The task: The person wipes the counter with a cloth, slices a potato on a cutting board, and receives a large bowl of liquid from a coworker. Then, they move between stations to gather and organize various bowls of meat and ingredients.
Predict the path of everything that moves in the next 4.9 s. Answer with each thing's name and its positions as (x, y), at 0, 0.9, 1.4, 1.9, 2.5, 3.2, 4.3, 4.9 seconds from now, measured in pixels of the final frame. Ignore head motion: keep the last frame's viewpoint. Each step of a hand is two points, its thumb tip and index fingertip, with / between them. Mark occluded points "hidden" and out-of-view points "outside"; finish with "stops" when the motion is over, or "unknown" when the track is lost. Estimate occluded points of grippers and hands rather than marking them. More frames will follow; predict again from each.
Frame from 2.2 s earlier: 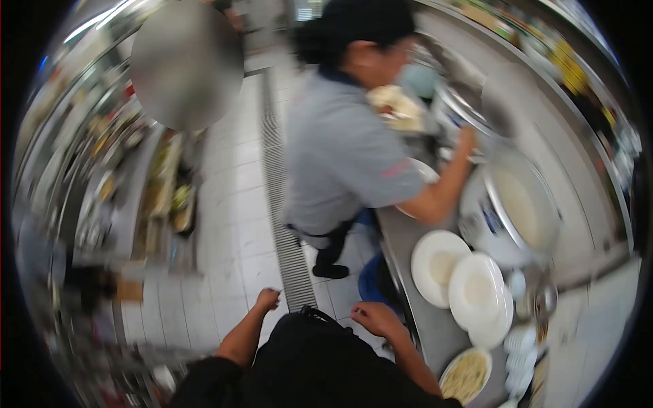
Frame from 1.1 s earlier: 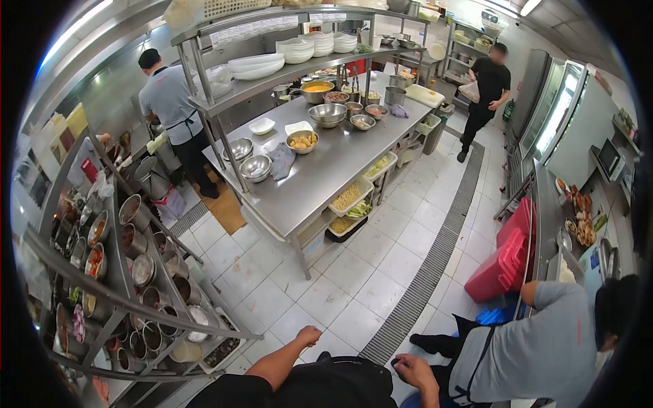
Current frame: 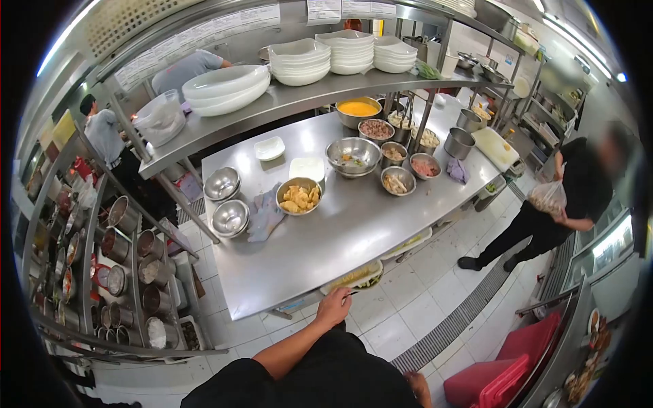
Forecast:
floured steel bowl: (118, 279) (118, 279) (118, 279) (118, 279) (118, 279) (118, 279) (128, 294) (155, 284)
left hand: (350, 297)/(349, 288) (343, 29)/(334, 24) (351, 38)/(342, 26) (352, 39)/(336, 24) (353, 95)/(358, 82) (213, 347)/(211, 348) (118, 303)/(118, 305) (145, 290)/(145, 289)
right hand: (405, 370)/(404, 372) (428, 269)/(425, 270) (433, 320)/(431, 324) (430, 297)/(428, 300) (412, 294)/(410, 297) (293, 296)/(290, 293) (172, 285)/(175, 283) (146, 239)/(145, 238)

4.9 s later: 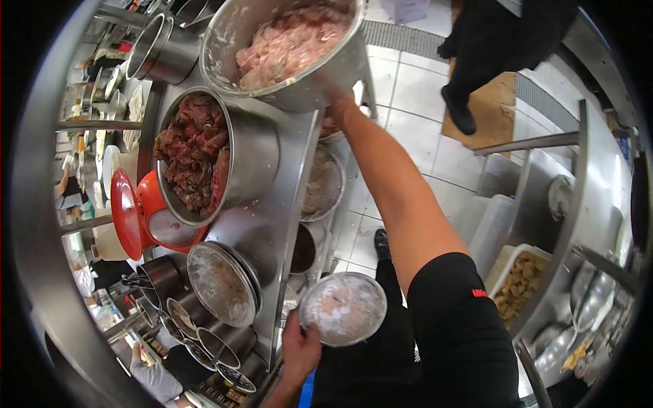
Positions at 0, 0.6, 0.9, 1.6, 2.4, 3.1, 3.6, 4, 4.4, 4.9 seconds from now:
floured steel bowl: (344, 308) (360, 237) (379, 179) (361, 170) (349, 172) (366, 185) (338, 314) (321, 337) (344, 375) outside
pink raw meat pieces: hidden hidden (346, 140) (345, 154) (345, 167) (366, 185) (338, 320) (322, 336) (340, 376) outside
left hand: (313, 323)/(307, 303) (344, 255)/(339, 235) (364, 200)/(359, 184) (358, 189)/(348, 177) (346, 187)/(335, 173) (354, 206)/(346, 185) (333, 326)/(325, 310) (317, 345)/(310, 331) (335, 370)/(330, 353) (437, 404)/(450, 390)
right hand: (316, 86)/(313, 81) (305, 110)/(312, 100) (336, 143)/(327, 126) (293, 131)/(295, 125) (305, 142)/(306, 135) (375, 171)/(368, 164) (295, 303)/(295, 299) (297, 297)/(293, 287) (339, 365)/(339, 354) outside

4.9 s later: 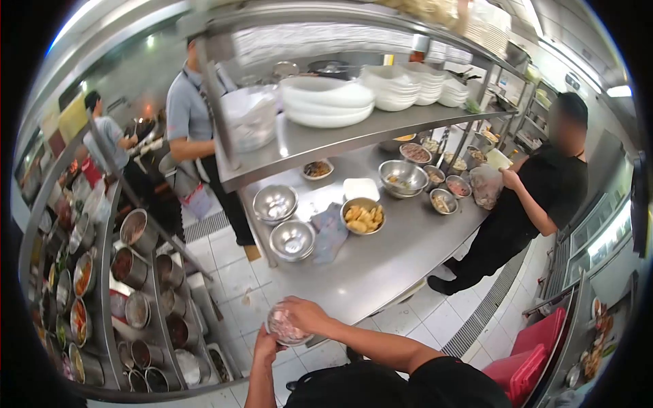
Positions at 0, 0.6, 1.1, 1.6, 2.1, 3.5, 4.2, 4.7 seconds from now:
floured steel bowl: (290, 322) (326, 300) stops
white square dish: (317, 168) (317, 168) (321, 175) (313, 246) (299, 387) hidden hidden hidden
pink raw meat pieces: (289, 325) (326, 299) stops
left hand: (277, 332)/(273, 318) (317, 229)/(314, 224) (309, 179)/(308, 180) (323, 193)/(321, 194) outside/(292, 396) unknown
right hand: (289, 314)/(281, 305) (435, 318)/(432, 317) (445, 362)/(442, 365) (446, 339)/(441, 344) (335, 284)/(337, 290) (371, 348)/(376, 346) (427, 329)/(426, 333) (428, 327)/(423, 328)

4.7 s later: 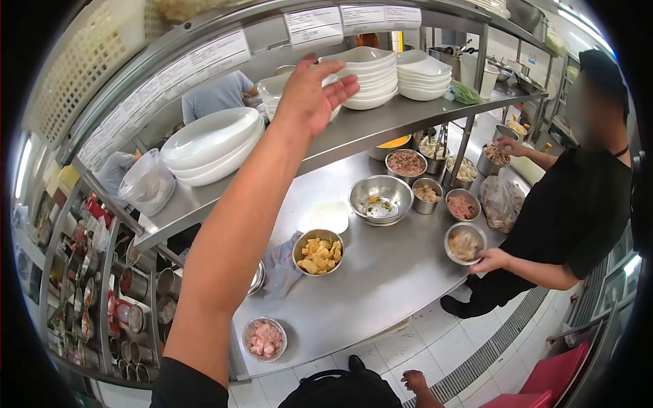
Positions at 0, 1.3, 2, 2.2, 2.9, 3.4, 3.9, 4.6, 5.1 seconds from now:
left hand: (342, 61)/(325, 56) (336, 35)/(339, 33) (332, 42)/(332, 43) (338, 48)/(337, 46) (267, 317)/(270, 312) (130, 327)/(130, 327) (130, 326)/(131, 327) (126, 317)/(129, 317) (136, 318)/(138, 315)
right hand: (403, 372)/(400, 371) (405, 371)/(401, 372) (403, 372)/(401, 372) (405, 370)/(402, 371) (406, 362)/(405, 363) (389, 362)/(389, 360) (237, 358)/(241, 352) (212, 362)/(216, 356) (253, 396)/(259, 390)

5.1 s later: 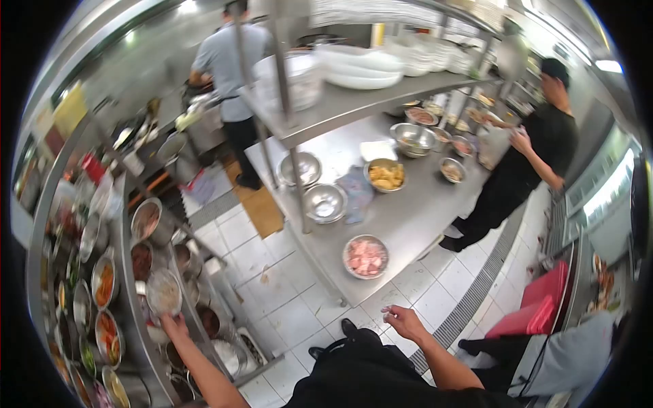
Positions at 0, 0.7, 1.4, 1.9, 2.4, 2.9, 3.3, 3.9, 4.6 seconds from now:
floured steel bowl: (164, 294) (286, 348) (299, 348) (297, 345) (299, 348) (297, 349) (297, 344) (272, 356) (204, 291)
left hand: (164, 308)/(164, 304) (270, 362)/(273, 359) (274, 361)/(282, 358) (276, 361)/(279, 355) (276, 362)/(282, 357) (276, 359)/(282, 357) (294, 357)/(286, 355) (281, 368)/(274, 366) (208, 306)/(204, 300)
right hand: (386, 314)/(384, 308) (470, 60)/(450, 54) (480, 50)/(464, 43) (479, 49)/(453, 37) (476, 45)/(452, 34) (482, 48)/(460, 36) (429, 123)/(418, 127) (165, 264)/(160, 257) (149, 242)/(147, 235)

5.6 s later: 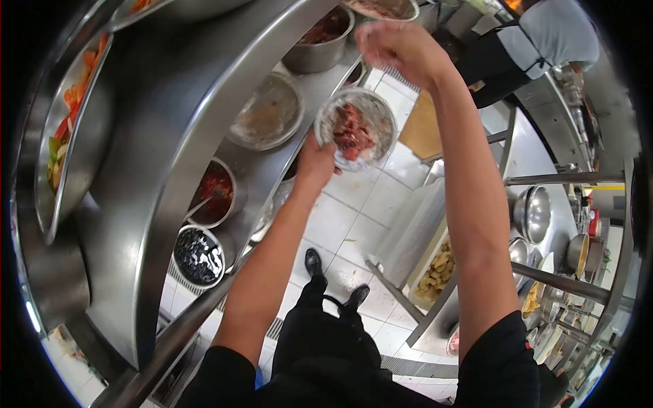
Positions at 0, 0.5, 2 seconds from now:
floured steel bowl: (356, 129) (295, 270) (485, 345)
dark red raw meat slices: (352, 131) (295, 271) (486, 344)
left hand: (332, 142)/(331, 122) (286, 275)/(282, 265) (461, 370)/(458, 363)
right hand: (370, 36)/(361, 35) (252, 212)/(252, 208) (401, 382)/(400, 384)

